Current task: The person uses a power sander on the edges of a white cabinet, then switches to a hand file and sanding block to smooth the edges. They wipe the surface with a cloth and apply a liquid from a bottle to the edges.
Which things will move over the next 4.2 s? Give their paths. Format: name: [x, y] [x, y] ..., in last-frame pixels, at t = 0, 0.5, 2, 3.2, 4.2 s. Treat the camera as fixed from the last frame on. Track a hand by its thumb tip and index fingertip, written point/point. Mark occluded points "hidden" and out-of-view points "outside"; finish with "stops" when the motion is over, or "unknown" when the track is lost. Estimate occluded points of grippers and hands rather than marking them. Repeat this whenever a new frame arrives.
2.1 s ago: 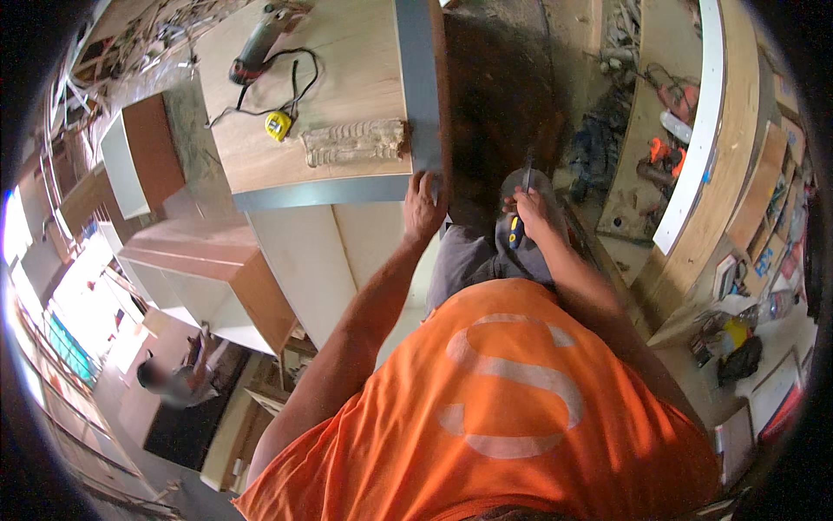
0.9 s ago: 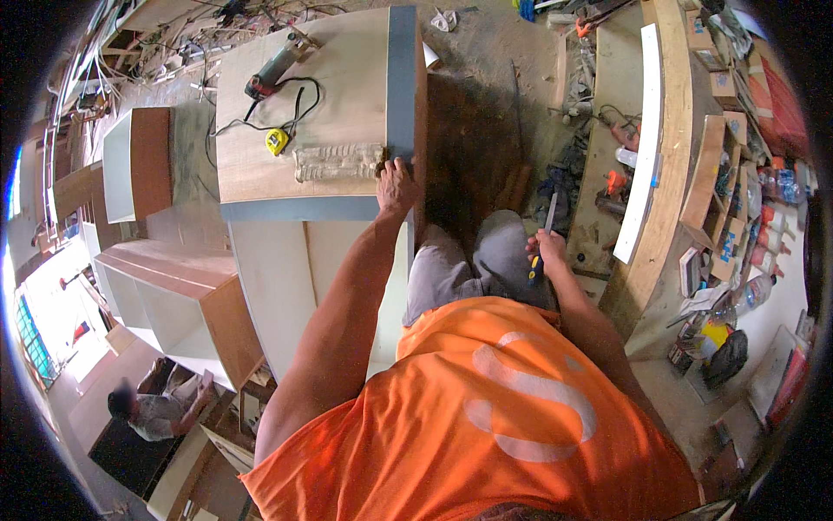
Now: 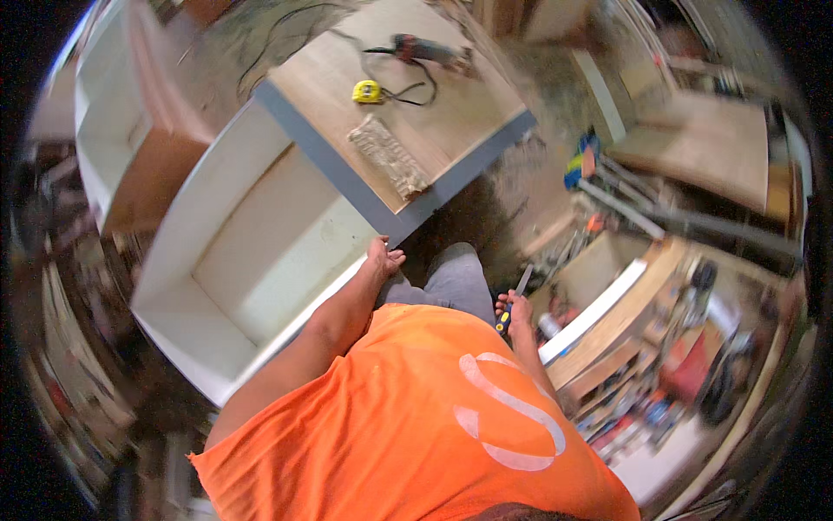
hand file with blue and yellow handle: [514, 298] [555, 167] [446, 124] [440, 119] [440, 119]
left hand: [391, 240]/[392, 246] [392, 225]/[384, 243] [427, 275]/[422, 273] [417, 326]/[427, 325] [337, 393]/[339, 392]
right hand: [512, 292]/[509, 293] [550, 163]/[548, 154] [452, 135]/[446, 126] [474, 163]/[478, 166] [389, 233]/[397, 235]

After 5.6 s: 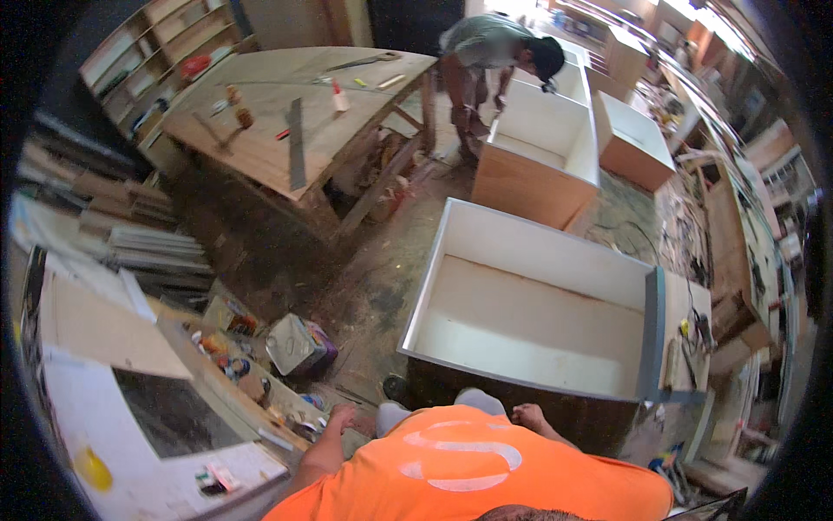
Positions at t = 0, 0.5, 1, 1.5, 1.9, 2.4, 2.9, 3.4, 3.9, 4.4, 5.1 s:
wooden sanding block with red sandpaper: [391, 81] [391, 81] [391, 81] [391, 81] [391, 81] [387, 85] [426, 212] [441, 347] [482, 366] [512, 406] [619, 428]
left hand: [353, 403]/[355, 407] [360, 367]/[354, 363] [347, 312]/[349, 311] [363, 191]/[364, 191] [385, 94]/[378, 88] [384, 89]/[372, 84] [408, 216]/[402, 223] [412, 340]/[411, 337] [464, 350]/[455, 361] [517, 373]/[500, 379] [635, 352]/[624, 349]
right hand: [514, 409]/[513, 412] [514, 392]/[513, 394] [459, 405]/[456, 410] [454, 400]/[450, 401] [389, 389]/[381, 392] [369, 350]/[363, 352] [418, 293]/[418, 304] [447, 344]/[445, 348] [508, 383]/[501, 380] [527, 409]/[505, 410] [622, 428]/[614, 422]

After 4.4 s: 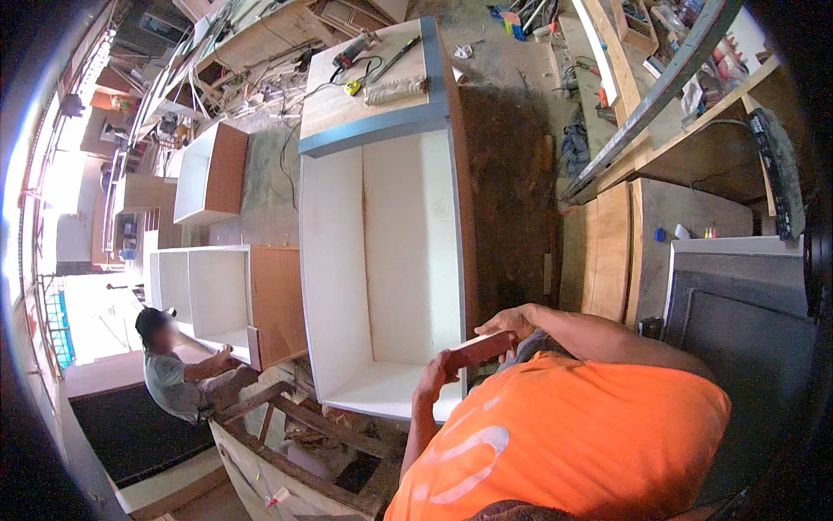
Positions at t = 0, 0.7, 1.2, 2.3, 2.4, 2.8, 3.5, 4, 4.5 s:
wooden sanding block with red sandpaper: [476, 352] [482, 158] [452, 139] [453, 104] [458, 102] [449, 89] [447, 87] [444, 60] [439, 32]
left hand: [442, 349]/[455, 356] [384, 174]/[387, 182] [383, 110]/[366, 123] [385, 110]/[370, 124] [385, 110]/[369, 124] [386, 114]/[369, 125] [389, 117]/[371, 128] [393, 121]/[374, 131] [392, 121]/[373, 135]
right hand: [477, 332]/[484, 351] [482, 146]/[478, 156] [448, 142]/[452, 143] [451, 97]/[455, 103] [455, 95]/[458, 103] [447, 77]/[450, 92] [445, 74]/[446, 89] [441, 47]/[443, 59] [436, 22]/[438, 34]

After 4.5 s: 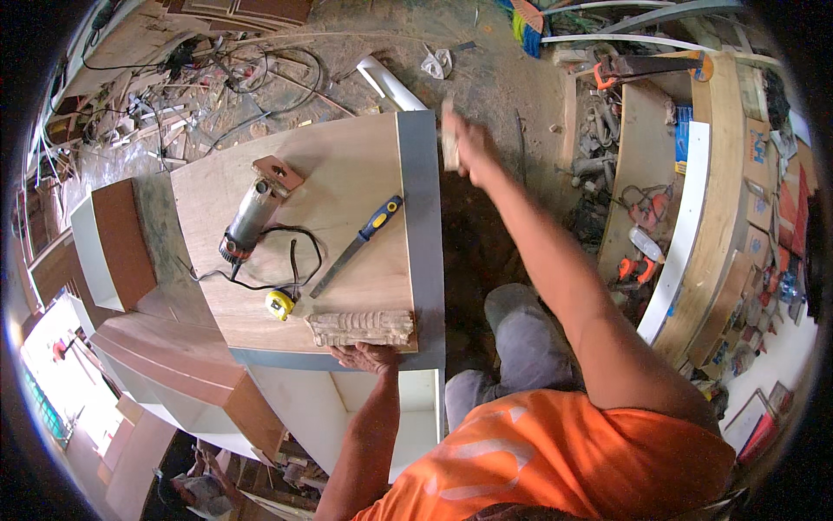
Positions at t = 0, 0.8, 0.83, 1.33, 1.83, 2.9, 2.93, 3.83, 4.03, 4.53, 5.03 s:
wooden sanding block with red sandpaper: [449, 135] [530, 285] [530, 288] [514, 294] [517, 303] [447, 320] [442, 318] [460, 318] [460, 267] [457, 291] [462, 301]
left hand: [360, 339]/[333, 341] [367, 311]/[331, 304] [386, 301]/[353, 284] [436, 162]/[442, 123] [432, 293]/[441, 271] [410, 314]/[405, 288] [405, 313]/[395, 288] [404, 310]/[385, 288] stops
right hand: [449, 110]/[444, 132] [539, 274]/[527, 279] [538, 277]/[526, 282] [525, 285]/[513, 284] [524, 293]/[513, 297] [449, 315]/[451, 302] [446, 312]/[448, 302] [461, 295]/[459, 308] [458, 254]/[457, 271] [455, 259]/[455, 275] [460, 281]/[457, 292]

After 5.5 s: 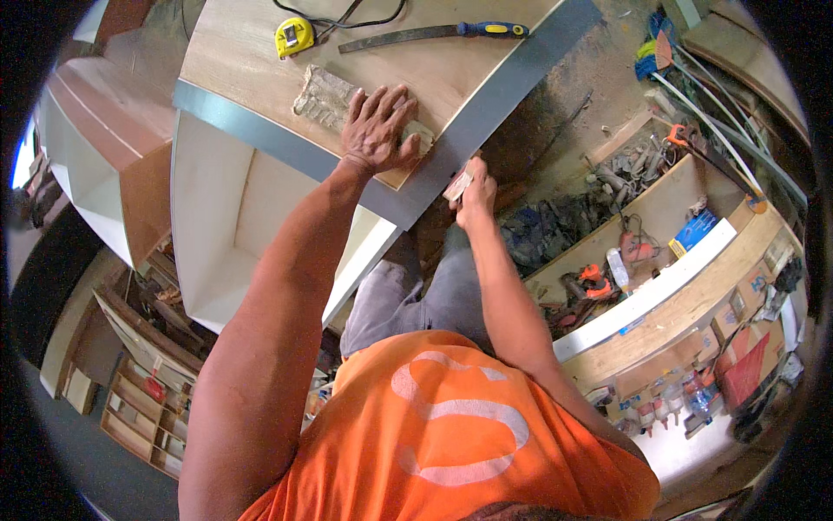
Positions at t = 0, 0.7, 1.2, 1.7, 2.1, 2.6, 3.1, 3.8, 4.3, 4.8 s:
wooden sanding block with red sandpaper: [462, 180] [444, 201] [433, 204] [445, 233] [442, 231] [443, 230] [510, 214] [383, 176] [396, 225] [396, 214]
left hand: [411, 134]/[412, 100] [410, 133]/[411, 99] [411, 133]/[410, 99] [412, 149]/[409, 108] [443, 166]/[463, 129] [480, 127]/[503, 87] [352, 131]/[310, 134] [441, 206]/[413, 200] [388, 237]/[396, 235] [333, 263]/[349, 272]
right hand: [476, 155]/[461, 170] [457, 177]/[443, 193] [446, 192]/[430, 203] [457, 227]/[439, 231] [459, 226]/[440, 225] [459, 225]/[442, 224] [529, 216]/[508, 208] [408, 188]/[372, 158] [402, 221]/[368, 221] [412, 217]/[376, 209]

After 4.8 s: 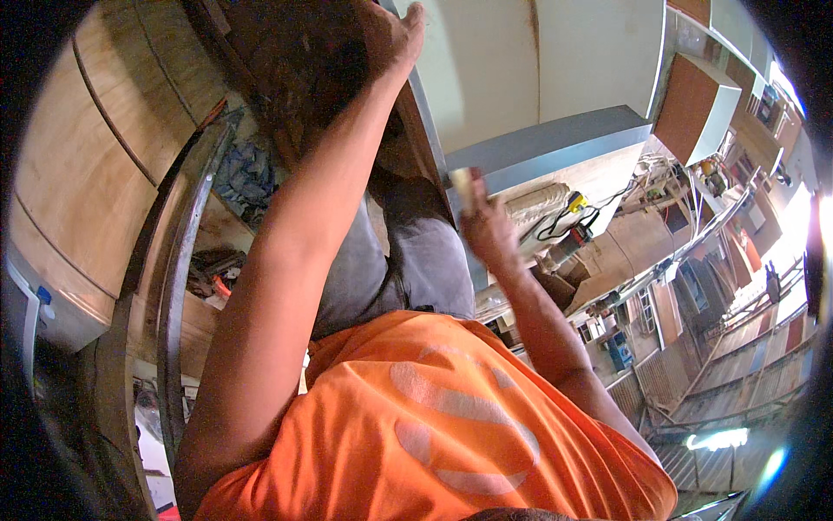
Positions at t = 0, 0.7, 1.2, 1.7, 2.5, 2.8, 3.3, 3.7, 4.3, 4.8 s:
wooden sanding block with red sandpaper: [467, 194] [495, 184] [502, 177] [609, 133] [640, 133] [649, 133] [651, 133] [604, 139] [627, 136] [647, 130]
left hand: [417, 9]/outside [396, 10]/[370, 7] [386, 9]/[347, 12] [371, 8]/[324, 15] [356, 13]/[305, 21] [358, 10]/[307, 18] [362, 12]/[313, 19] [367, 11]/[321, 18] stops
right hand: [466, 216]/[480, 176] [482, 210]/[498, 171] [520, 189]/[525, 159] [596, 150]/[608, 128] [638, 146]/[646, 121] [643, 143]/[651, 123] [643, 144]/[654, 124] [609, 150]/[623, 124] [628, 144]/[638, 121] [638, 143]/[650, 123]

